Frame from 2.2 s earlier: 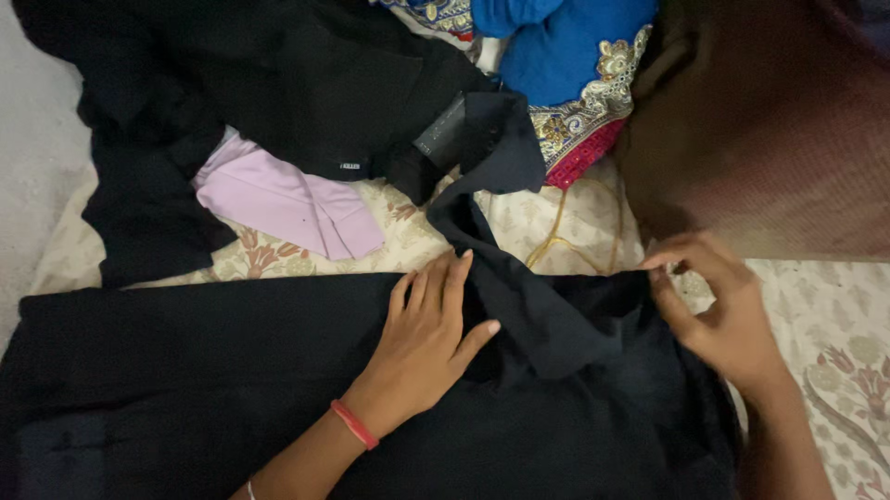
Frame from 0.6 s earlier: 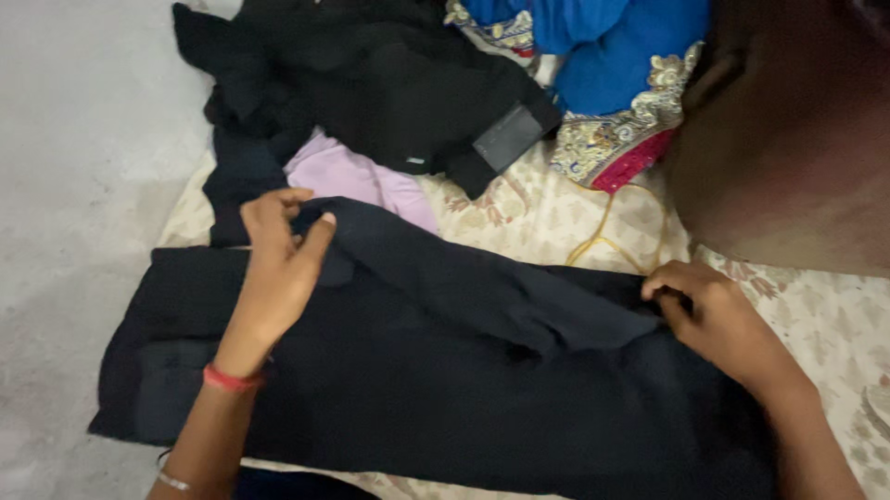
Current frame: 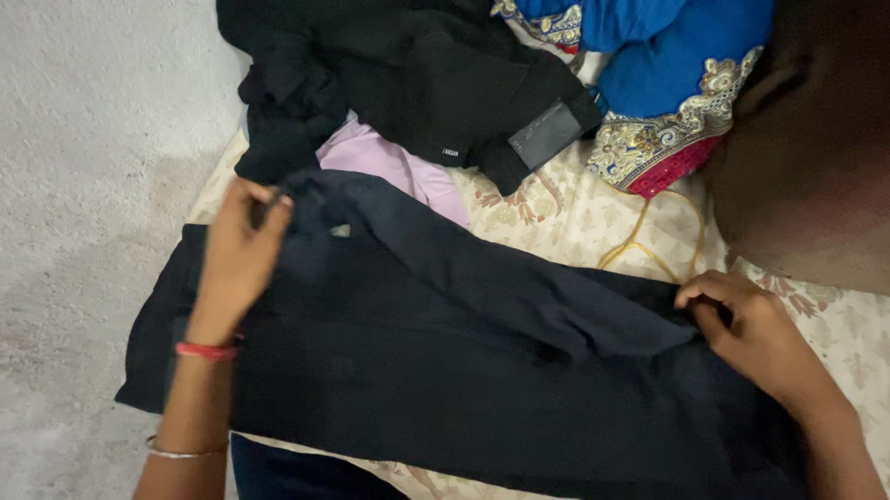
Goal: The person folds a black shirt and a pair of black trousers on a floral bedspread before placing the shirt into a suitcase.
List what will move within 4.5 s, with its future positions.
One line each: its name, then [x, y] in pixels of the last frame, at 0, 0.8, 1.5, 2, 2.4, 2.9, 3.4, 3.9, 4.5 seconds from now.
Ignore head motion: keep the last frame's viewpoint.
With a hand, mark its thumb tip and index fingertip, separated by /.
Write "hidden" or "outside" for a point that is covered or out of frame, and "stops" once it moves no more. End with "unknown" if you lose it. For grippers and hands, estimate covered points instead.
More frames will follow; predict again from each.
black button-up shirt: [473, 364] [475, 367] [457, 362] [466, 362] [463, 364] [469, 362] [469, 370] [458, 374] [438, 371]
left hand: [288, 199]/[274, 199] [199, 255]/[179, 256] [525, 395]/[559, 364] [563, 405]/[574, 399] [556, 427]/[577, 404] [525, 447]/[557, 417] [338, 360]/[355, 326] [292, 371]/[283, 310] [439, 383]/[415, 313]
right hand: [699, 311]/[684, 300] [698, 308]/[682, 299] [683, 290]/[689, 301] [685, 288]/[691, 295] [688, 300]/[696, 316] [688, 298]/[708, 310] [683, 298]/[700, 309] [649, 336]/[654, 295] [503, 382]/[541, 308]

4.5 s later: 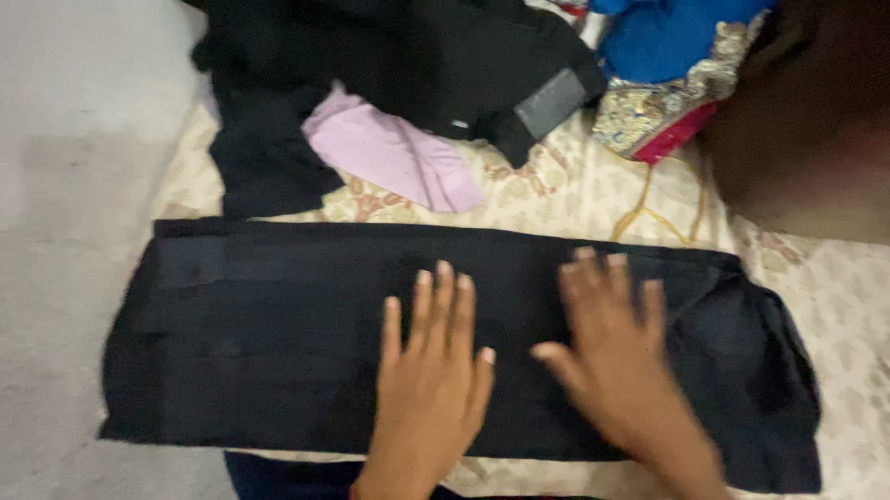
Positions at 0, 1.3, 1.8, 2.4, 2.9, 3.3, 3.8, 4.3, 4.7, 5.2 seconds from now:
black button-up shirt: [480, 344] [495, 345] [485, 345] [484, 348] [485, 351] [486, 356] [492, 356] [481, 353] [494, 349] [560, 357]
left hand: [485, 356]/[455, 286] [441, 363]/[404, 298] [331, 360]/[278, 313] [125, 411]/[87, 421] [84, 415]/[114, 392] [122, 392]/[146, 360] [13, 419]/[119, 345] [43, 383]/[155, 305] [332, 381]/[316, 278] [491, 432]/[430, 291]
right hand: [544, 350]/[578, 273] [571, 344]/[611, 283] [472, 366]/[491, 285] [358, 385]/[370, 309] [356, 386]/[368, 310] [354, 391]/[369, 313] [282, 396]/[321, 311] [248, 413]/[289, 306] [448, 323]/[408, 314] [539, 313]/[457, 305]

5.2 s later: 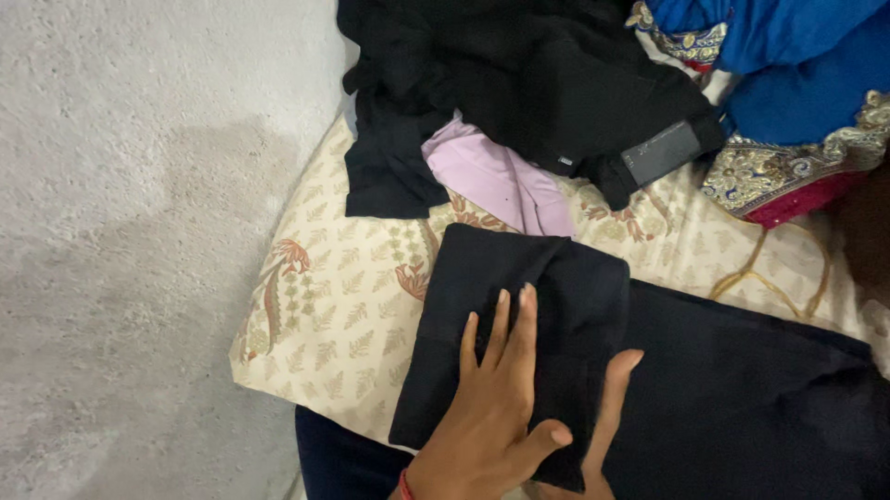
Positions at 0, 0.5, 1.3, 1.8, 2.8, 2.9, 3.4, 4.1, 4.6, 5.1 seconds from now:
black button-up shirt: [640, 389] [659, 394] [669, 398] [624, 391] [644, 392] [642, 392] stops
left hand: [570, 432]/[523, 299] [505, 356]/[469, 295] [521, 368]/[480, 297] [505, 359]/[481, 300] [488, 337]/[458, 298] [485, 339]/[457, 297] [494, 337]/[459, 298] [476, 325]/[470, 307] [493, 329]/[467, 300] [489, 330]/[468, 303]
right hand: [620, 345]/[536, 321] [642, 351]/[561, 330] [611, 345]/[589, 342] [658, 340]/[646, 305] [565, 306]/[524, 296] [547, 304]/[511, 296] [533, 308]/[521, 301] [488, 342]/[508, 288] [591, 335]/[575, 320] [564, 299]/[567, 292]

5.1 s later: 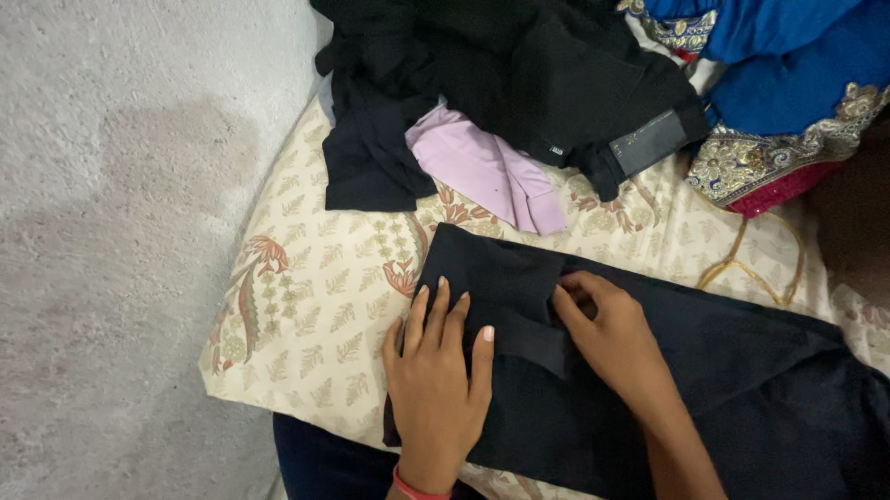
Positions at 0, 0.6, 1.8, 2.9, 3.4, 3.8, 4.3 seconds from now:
left hand: [486, 330]/[461, 302] [485, 331]/[459, 300] [485, 331]/[459, 301] [483, 330]/[461, 298] [540, 351]/[539, 299] [546, 338]/[551, 329] [555, 381]/[569, 344]
right hand: [556, 294]/[558, 287] [551, 277]/[555, 298] [598, 274]/[589, 242] [608, 261]/[590, 240] [594, 261]/[587, 243] [604, 259]/[592, 241] [619, 308]/[599, 265]

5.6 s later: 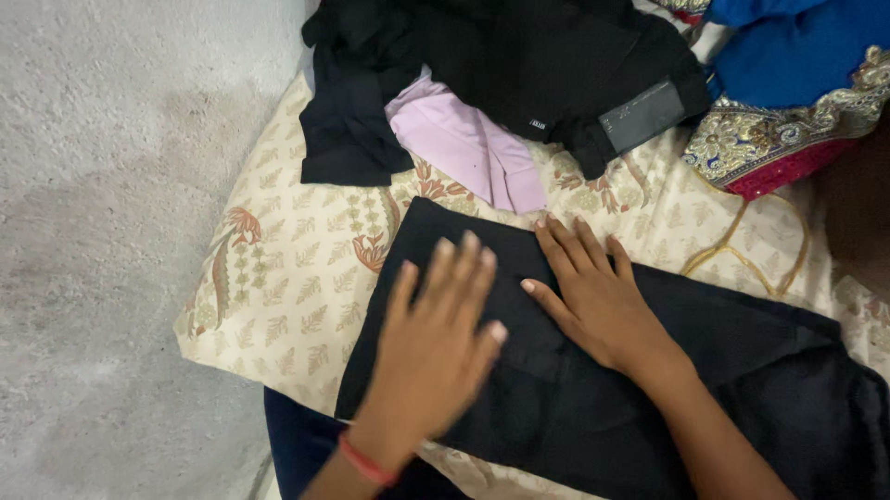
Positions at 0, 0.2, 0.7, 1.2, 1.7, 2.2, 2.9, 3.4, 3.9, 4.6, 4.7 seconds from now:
left hand: [497, 334]/[479, 265] [461, 301]/[438, 247] [398, 275]/[369, 248] [403, 275]/[380, 264] [396, 272]/[381, 266] [397, 273]/[380, 268] [399, 275]/[382, 267] [398, 275]/[382, 269] [396, 274]/[382, 270] [420, 290]/[389, 276] [418, 299]/[388, 279]
right hand: [528, 288]/[543, 226] [525, 288]/[542, 228] [522, 296]/[550, 229] [522, 391]/[553, 320] [547, 399]/[572, 395] [560, 397]/[577, 391] [499, 375]/[569, 320] [474, 349]/[545, 294] [466, 345]/[532, 281] [476, 337]/[551, 286] [477, 335]/[552, 285]

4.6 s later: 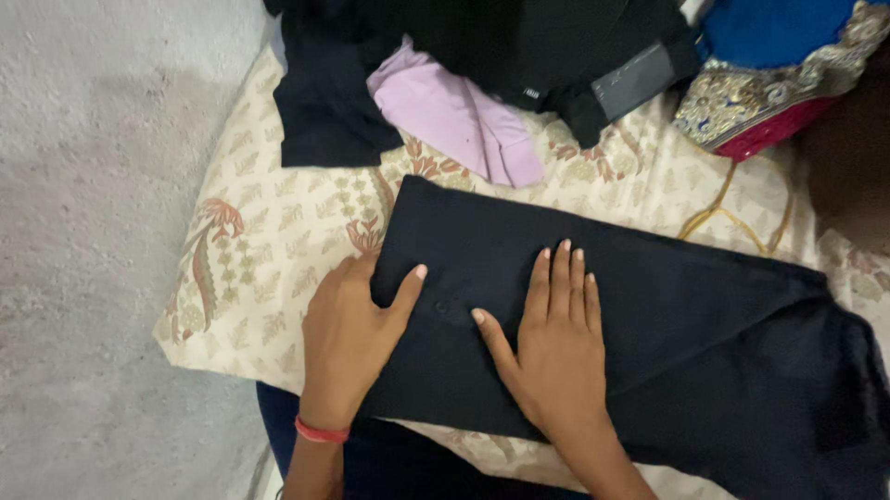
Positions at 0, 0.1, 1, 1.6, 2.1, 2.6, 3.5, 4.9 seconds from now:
black button-up shirt: [619, 344] [619, 339] [603, 338] [508, 313] [535, 304] [539, 311] [532, 303] [540, 306]
left hand: [417, 268]/[382, 256] [416, 277]/[382, 259] [406, 276]/[391, 243] [329, 269]/[311, 185] [491, 279]/[489, 223] [517, 323]/[480, 232] [534, 345]/[497, 248] [394, 294]/[370, 272]
right hand: [479, 312]/[552, 253] [480, 310]/[553, 252] [477, 293]/[533, 241] [427, 247]/[385, 239] [609, 232]/[547, 206] [552, 269]/[494, 236] [558, 275]/[554, 251] [474, 274]/[510, 220]

